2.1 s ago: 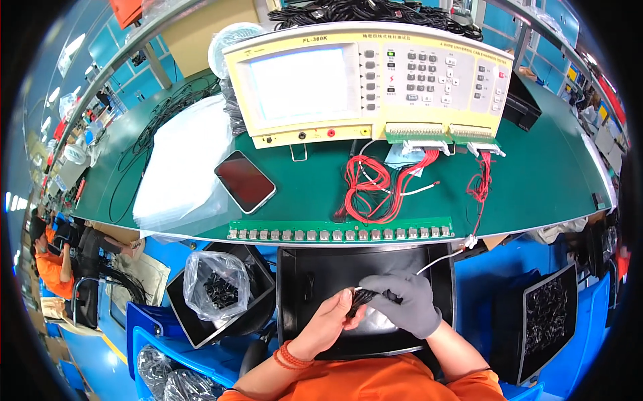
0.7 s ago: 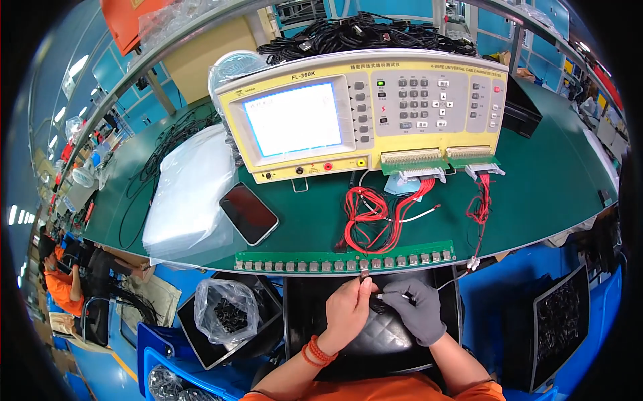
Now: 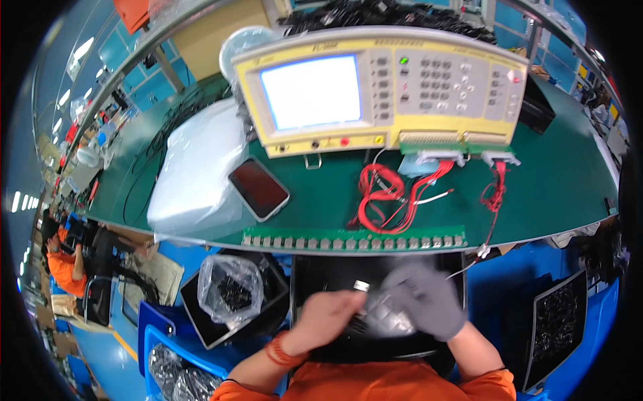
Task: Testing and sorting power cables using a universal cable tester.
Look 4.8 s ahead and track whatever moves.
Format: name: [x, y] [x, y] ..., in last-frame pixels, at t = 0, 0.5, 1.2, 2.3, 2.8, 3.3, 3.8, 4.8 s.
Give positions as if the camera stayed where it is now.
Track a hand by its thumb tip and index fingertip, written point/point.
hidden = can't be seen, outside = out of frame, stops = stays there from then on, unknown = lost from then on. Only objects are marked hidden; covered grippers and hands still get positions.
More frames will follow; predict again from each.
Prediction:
coiled black USB cable: hidden hidden [346, 281] [363, 286] [383, 294] [383, 282] [377, 272] hidden
white test lead: [457, 273] [405, 262] [444, 275] [441, 272] [445, 257] [457, 279] [450, 262] [424, 287]
left hand: [349, 294]/[350, 298] [285, 305]/[281, 299] [352, 288]/[350, 286] [369, 291]/[361, 288] [373, 297]/[377, 290] [377, 279]/[373, 281] [378, 264]/[374, 273] [284, 296]/[276, 275]
right hand: [400, 280]/[397, 275] [326, 286]/[330, 283] [367, 294]/[366, 288] [380, 304]/[383, 300] [382, 295]/[387, 279] [387, 278]/[385, 275] [381, 290]/[395, 281] [351, 340]/[352, 332]

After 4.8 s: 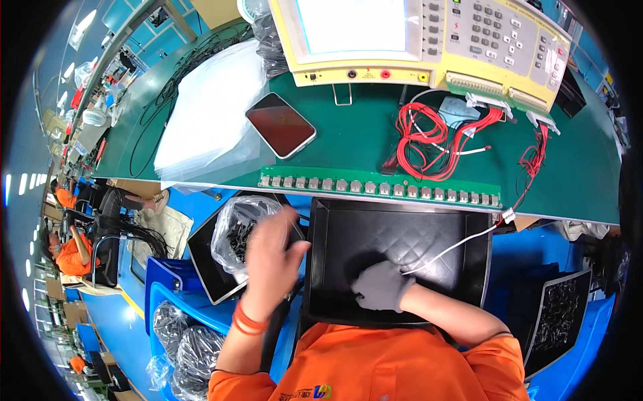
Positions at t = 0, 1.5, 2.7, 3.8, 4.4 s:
coiled black USB cable: hidden [398, 252] [413, 223] hidden hidden
white test lead: [447, 250] [470, 232] [486, 229] hidden hidden
shallow black plastic tray: [398, 263] [398, 263] [398, 263] [398, 263] [451, 286]
left hand: [302, 246]/[294, 222] [395, 246]/[399, 249] [407, 204]/[413, 222] [283, 239]/[271, 227] [348, 276]/[336, 269]
right hand: [367, 300]/[368, 291] [416, 272]/[416, 268] [427, 253]/[439, 236] [495, 249]/[502, 242] [499, 292]/[495, 280]

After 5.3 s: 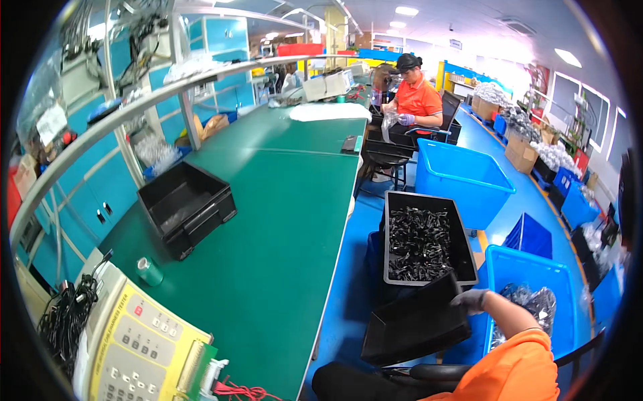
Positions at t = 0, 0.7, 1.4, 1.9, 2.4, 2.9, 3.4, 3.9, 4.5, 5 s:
shallow black plastic tray: [417, 323] [450, 323] [466, 315] [492, 274] [484, 174] [441, 205] stops
small black stacking bin: [187, 206] [187, 206] [186, 196] [240, 175] [304, 139] [311, 136] stops
left hand: outside outside [202, 186]/[188, 204] [272, 187]/[261, 185] [330, 169]/[320, 152] [355, 230]/[321, 201] [367, 215]/[346, 190] [398, 227]/[397, 222] [389, 240]/[386, 242] [419, 256]/[411, 259]
right hand: [451, 305]/[449, 306] [474, 316]/[475, 322] [481, 328]/[481, 335] [514, 297]/[519, 306] [515, 190]/[512, 199] [465, 227]/[468, 232] [454, 231]/[456, 231] [432, 269]/[435, 275] [434, 274]/[436, 280] [425, 261]/[426, 265]

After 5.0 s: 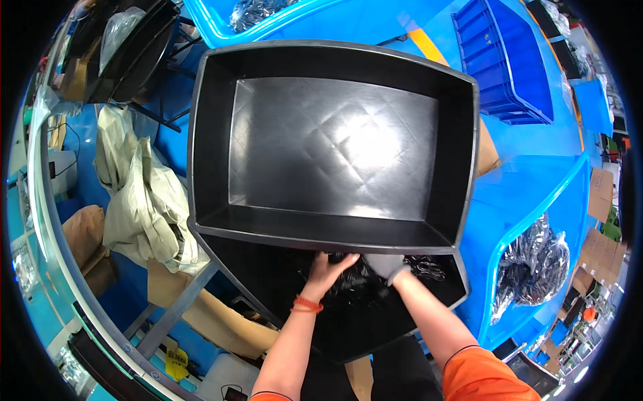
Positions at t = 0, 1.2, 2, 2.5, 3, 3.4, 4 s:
bunch of coiled black cables: [357, 276] [362, 288] [349, 311] [322, 146] [326, 141] stops
left hand: [349, 258]/[337, 249] [331, 258]/[315, 255] [334, 325]/[315, 302] [278, 141]/[269, 135] [265, 198]/[250, 225] [329, 279]/[310, 286] [340, 286]/[323, 286]
right hand: [363, 249]/[366, 237] [395, 238]/[398, 231] [375, 334]/[371, 286] [365, 140]/[371, 119] [457, 250]/[455, 255] [410, 254]/[414, 255] [390, 265]/[389, 256]

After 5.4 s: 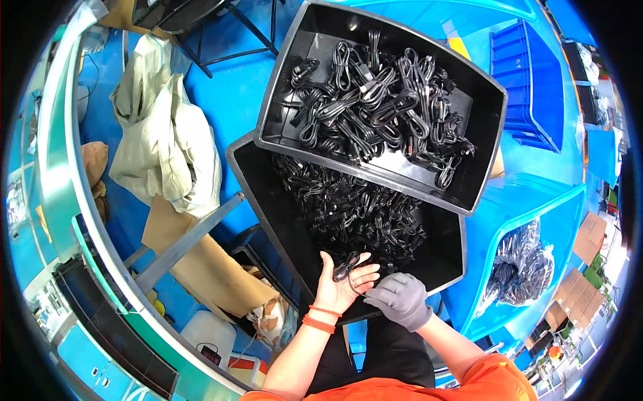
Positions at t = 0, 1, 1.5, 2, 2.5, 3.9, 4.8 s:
coiled black USB cable: [347, 268] [361, 281] [365, 281] [367, 289] [368, 286] [370, 287] hidden
left hand: [325, 253]/[367, 255] [364, 285]/[364, 283] [363, 297]/[359, 280] [358, 297]/[358, 288] [353, 299]/[355, 289] [373, 298]/[377, 279] [342, 222]/[308, 220]
right hand: [370, 298]/[374, 294] [375, 278]/[373, 281] [376, 293]/[376, 289] [378, 291]/[375, 292] [375, 303]/[380, 300] [369, 298]/[373, 294] [413, 226]/[420, 224]

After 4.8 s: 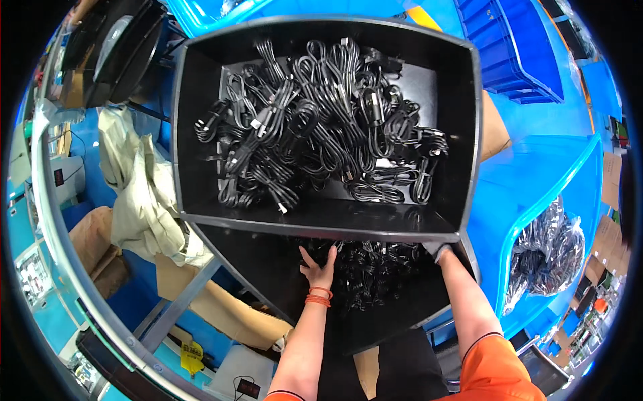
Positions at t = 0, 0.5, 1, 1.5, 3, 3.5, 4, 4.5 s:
bunch of coiled black cables: hidden [366, 277] [350, 279] [345, 117] [327, 132] hidden hidden hidden
bunch of coiled black cables: hidden hidden hidden hidden [349, 304] [279, 101] [289, 130] [300, 100]
left hand: [334, 249]/[302, 251] [347, 264]/[332, 251] [327, 317]/[273, 247] [347, 123]/[292, 89] [342, 341]/[299, 294] [247, 132]/[235, 95] [235, 148]/[185, 109] [420, 197]/[428, 138]
right hand: [419, 231]/[427, 226] [379, 258]/[374, 248] [393, 320]/[358, 260] [394, 140]/[422, 115] [367, 341]/[390, 305] [258, 145]/[303, 82] [377, 87]/[386, 50] [422, 74]/[448, 70]

